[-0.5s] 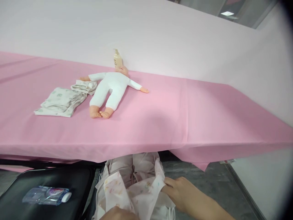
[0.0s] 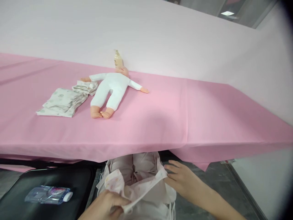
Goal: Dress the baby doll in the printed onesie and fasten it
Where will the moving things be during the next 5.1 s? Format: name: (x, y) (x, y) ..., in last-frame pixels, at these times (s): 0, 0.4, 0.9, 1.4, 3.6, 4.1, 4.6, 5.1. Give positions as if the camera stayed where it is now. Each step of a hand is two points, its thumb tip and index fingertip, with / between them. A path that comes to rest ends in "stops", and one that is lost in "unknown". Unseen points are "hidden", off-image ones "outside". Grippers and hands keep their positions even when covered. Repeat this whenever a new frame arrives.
white garment with pink and yellow print: (139, 193) (140, 186) (139, 183) (149, 199) (146, 181) (143, 175) (139, 182) (134, 198)
left hand: (118, 204)/(131, 210) (119, 178)/(121, 181) (108, 179)/(117, 174) (115, 187)/(114, 191) (120, 190)/(125, 192) (141, 180)/(139, 167) (138, 183)/(134, 164) (134, 190)/(127, 203)
right hand: (168, 177)/(168, 183) (167, 171)/(168, 173) (172, 174)/(169, 173) (187, 182)/(194, 196) (187, 199)/(185, 209) (144, 193)/(138, 186) (160, 184)/(155, 177) (150, 188)/(143, 179)

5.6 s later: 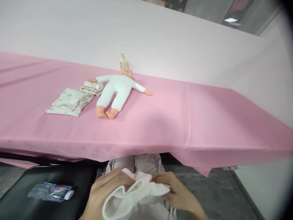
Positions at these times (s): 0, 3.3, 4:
white garment with pink and yellow print: (135, 196) (147, 192) (127, 166)
left hand: (134, 187)/(134, 193) (142, 185)/(149, 172) (117, 156)/(123, 145)

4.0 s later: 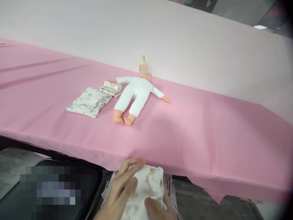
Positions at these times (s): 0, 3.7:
white garment with pink and yellow print: (146, 193) (112, 87)
green-printed onesie: (91, 99) (98, 104)
folded green-printed pants: (82, 111) (86, 117)
left hand: (135, 178)/(142, 164) (98, 95)/(95, 90)
right hand: (144, 205)/(146, 175) (97, 90)/(101, 84)

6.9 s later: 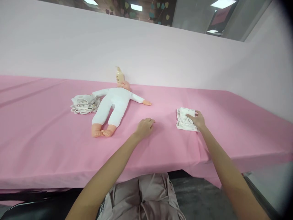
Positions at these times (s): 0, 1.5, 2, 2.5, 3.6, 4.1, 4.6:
green-printed onesie: (187, 119) (136, 72) (134, 74) (143, 78) (141, 93) (142, 94) (138, 92)
folded green-printed pants: (187, 126) (181, 114) stops
right hand: (187, 115)/(193, 111) (142, 52)/(151, 73) (141, 68)/(146, 77) (142, 64)/(141, 58) (142, 69)/(146, 71) (149, 74)/(142, 76) (142, 76)/(138, 66)

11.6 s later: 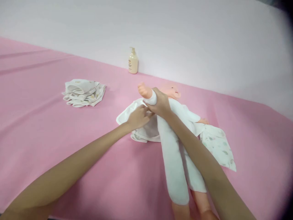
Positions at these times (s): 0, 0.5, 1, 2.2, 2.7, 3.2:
green-printed onesie: (144, 127) (141, 125) (139, 123) (134, 128) (140, 122) (140, 122)
right hand: (144, 101)/(147, 94) (144, 99)/(145, 88) (145, 104)/(140, 96) (142, 114)/(139, 113) (178, 102)/(183, 106) (170, 98)/(173, 106)

